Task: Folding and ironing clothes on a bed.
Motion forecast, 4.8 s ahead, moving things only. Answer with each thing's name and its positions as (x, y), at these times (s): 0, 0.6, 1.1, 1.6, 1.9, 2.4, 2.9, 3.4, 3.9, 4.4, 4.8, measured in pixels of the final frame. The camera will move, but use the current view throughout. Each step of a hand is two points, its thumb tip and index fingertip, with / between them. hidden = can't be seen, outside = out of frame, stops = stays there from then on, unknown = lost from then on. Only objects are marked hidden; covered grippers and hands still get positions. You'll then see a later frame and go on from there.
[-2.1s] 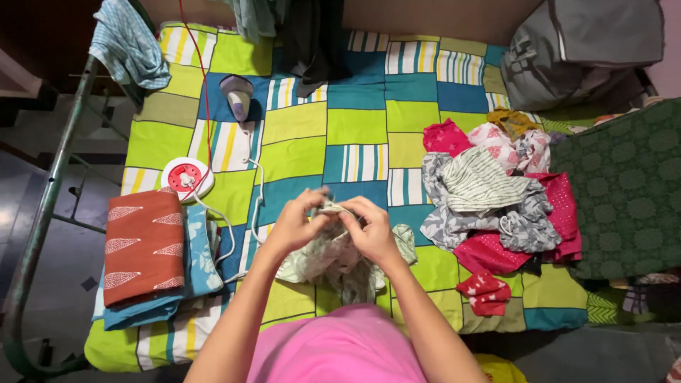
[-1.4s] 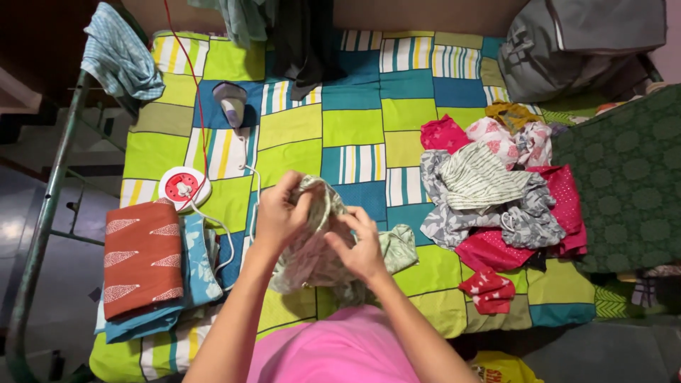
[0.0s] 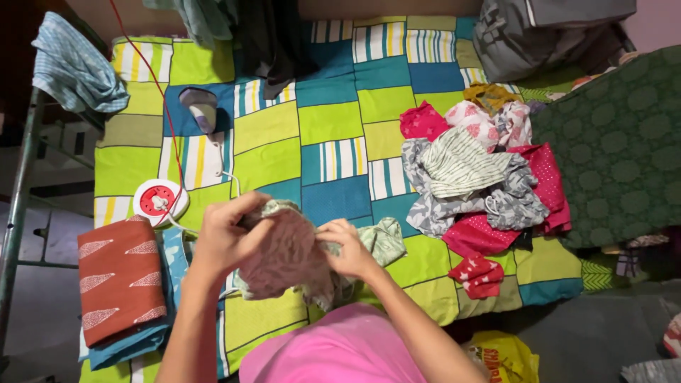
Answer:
light green leaf-print tunic: (298, 253) (273, 240) (267, 235) (278, 238) (297, 242) (305, 249) (308, 236) (322, 246) (327, 237) (296, 235) (299, 233)
left hand: (269, 220)/(268, 204) (193, 174)/(184, 179) (143, 185)/(139, 191) (161, 191)/(155, 197) (220, 200)/(218, 193) (290, 211)/(284, 202) (264, 202)/(254, 176) (330, 220)/(308, 220) (300, 214)/(298, 204) (344, 157)/(305, 170) (367, 172)/(321, 164)
right hand: (322, 247)/(318, 238) (325, 256)/(329, 250) (366, 221)/(374, 224) (374, 239)/(377, 236) (373, 234)/(375, 223) (313, 240)/(309, 221) (346, 200)/(345, 202) (341, 204)/(342, 206) (376, 210)/(370, 205) (325, 193)/(321, 175) (303, 205)/(300, 192)

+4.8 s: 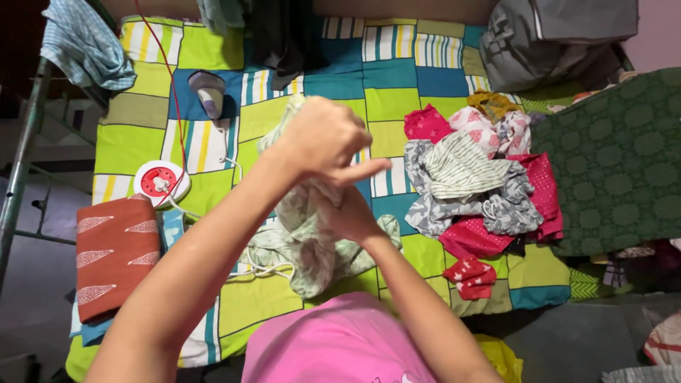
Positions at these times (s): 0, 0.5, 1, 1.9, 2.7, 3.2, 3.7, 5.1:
light green leaf-print tunic: (309, 223) (335, 224) (335, 209) (311, 212) (317, 197) (328, 125) (312, 171) (305, 86)
left hand: (385, 167)/(338, 155) (304, 207)/(308, 197) (323, 173)/(330, 167) (271, 179)/(287, 182) (292, 168)/(303, 162) (269, 53)/(285, 44) (282, 103)/(301, 106) (204, 58)/(222, 41)
right hand: (314, 195)/(310, 182) (377, 197)/(353, 201) (382, 194)/(401, 183) (338, 225)/(331, 222) (338, 169)/(327, 156) (393, 93)/(382, 68) (332, 177)/(321, 165) (385, 101)/(381, 93)

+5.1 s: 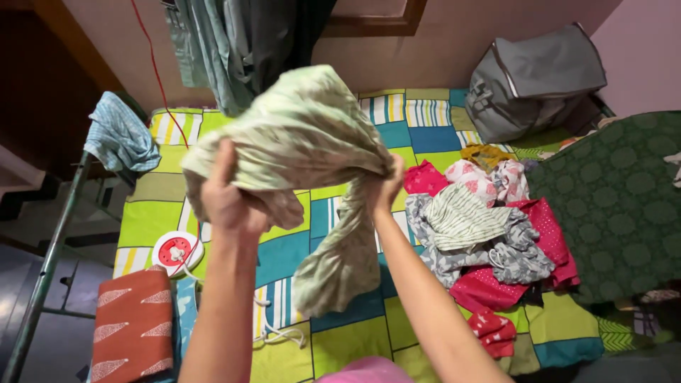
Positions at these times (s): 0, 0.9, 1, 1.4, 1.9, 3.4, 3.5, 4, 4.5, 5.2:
light green leaf-print tunic: (309, 154) (295, 190) (292, 196) (314, 217) (319, 249) (327, 280) (327, 279) (344, 265) (329, 216) (325, 205)
left hand: (226, 141)/(240, 127) (223, 151)/(247, 140) (233, 153)/(259, 143) (272, 180)/(291, 174) (274, 213)/(289, 214) (324, 251)/(316, 244) (321, 247)/(316, 241) (267, 303)/(269, 282) (200, 196)/(198, 183) (206, 312)/(205, 311)
right hand: (381, 161)/(377, 154) (371, 279)/(362, 272) (364, 276)/(353, 270) (350, 239)/(335, 221) (347, 224)/(338, 221) (339, 258)/(342, 250) (340, 269)/(345, 254) (430, 229)/(419, 212) (462, 153)/(458, 138) (439, 255)/(430, 245)

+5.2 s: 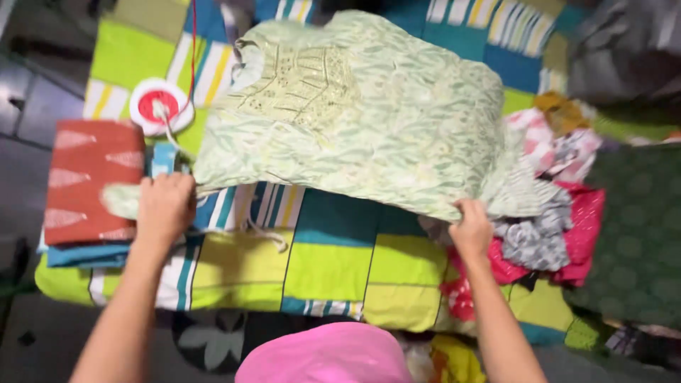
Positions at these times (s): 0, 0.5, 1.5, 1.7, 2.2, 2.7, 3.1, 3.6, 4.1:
light green leaf-print tunic: (362, 117) (355, 174) (356, 162) (349, 159) (347, 156) (360, 173) (370, 169) (391, 120) (313, 160)
left hand: (189, 193)/(188, 192) (185, 231)/(175, 229) (215, 199)/(208, 209) (216, 188)/(208, 193) (199, 167)/(205, 166) (275, 248)/(274, 230) (300, 242)/(295, 234) (339, 221)/(346, 201) (271, 224)/(268, 223)
right hand: (461, 219)/(457, 205) (429, 251)/(425, 242) (298, 201)/(309, 180) (300, 201)/(313, 182) (313, 213)/(319, 205) (318, 252)/(319, 243) (374, 225)/(363, 224) (408, 35)/(415, 42) (360, 185)/(385, 165)

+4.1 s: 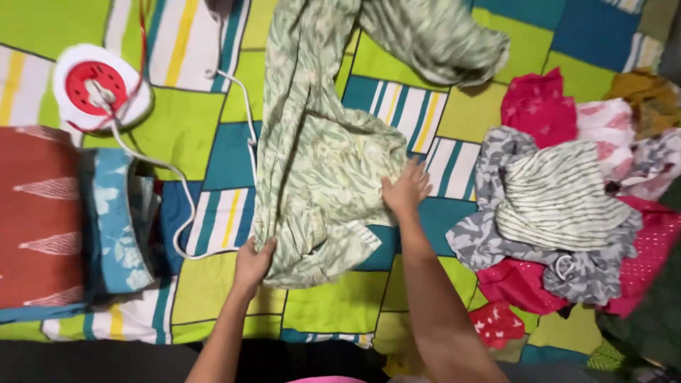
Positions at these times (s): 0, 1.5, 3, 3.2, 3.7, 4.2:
light green leaf-print tunic: (325, 149) (425, 144) (382, 159) (383, 159) (383, 190) (386, 194)
white iron power cord: (218, 251) (218, 251) (218, 251) (218, 251) (218, 251) (262, 273)
left hand: (273, 239)/(270, 233) (254, 172)/(285, 156) (305, 253)/(291, 247) (329, 242)/(312, 228) (335, 276)/(314, 256) (300, 273)/(294, 246)
right hand: (382, 178)/(416, 156) (552, 247)/(540, 218) (312, 273)/(310, 236) (330, 250)/(329, 231) (407, 249)/(400, 245) (329, 272)/(348, 261)

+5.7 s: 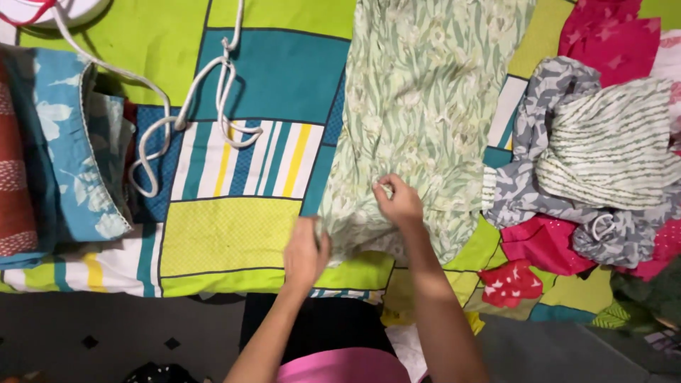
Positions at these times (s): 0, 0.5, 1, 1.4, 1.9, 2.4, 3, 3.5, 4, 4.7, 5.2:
light green leaf-print tunic: (420, 117) (414, 136) (419, 143) (418, 164) (411, 166) (424, 179) (424, 179) (425, 169) (418, 161) (430, 106) (424, 85)
left hand: (332, 241)/(328, 225) (336, 232)/(331, 211) (375, 243)/(358, 201) (379, 258)/(354, 205) (382, 263)/(354, 205) (399, 283)/(381, 224) (303, 259)/(291, 252) (348, 253)/(357, 246) (333, 211)/(338, 202) (339, 190)/(332, 182) (333, 151)/(329, 142)
right hand: (374, 186)/(382, 182) (417, 192)/(433, 191) (483, 207)/(483, 223) (474, 209)/(499, 202) (508, 227)/(520, 230) (541, 296)/(555, 283) (320, 255)/(329, 223) (425, 253)/(440, 237) (334, 247)/(340, 218) (364, 180)/(363, 168) (394, 115)/(401, 111)

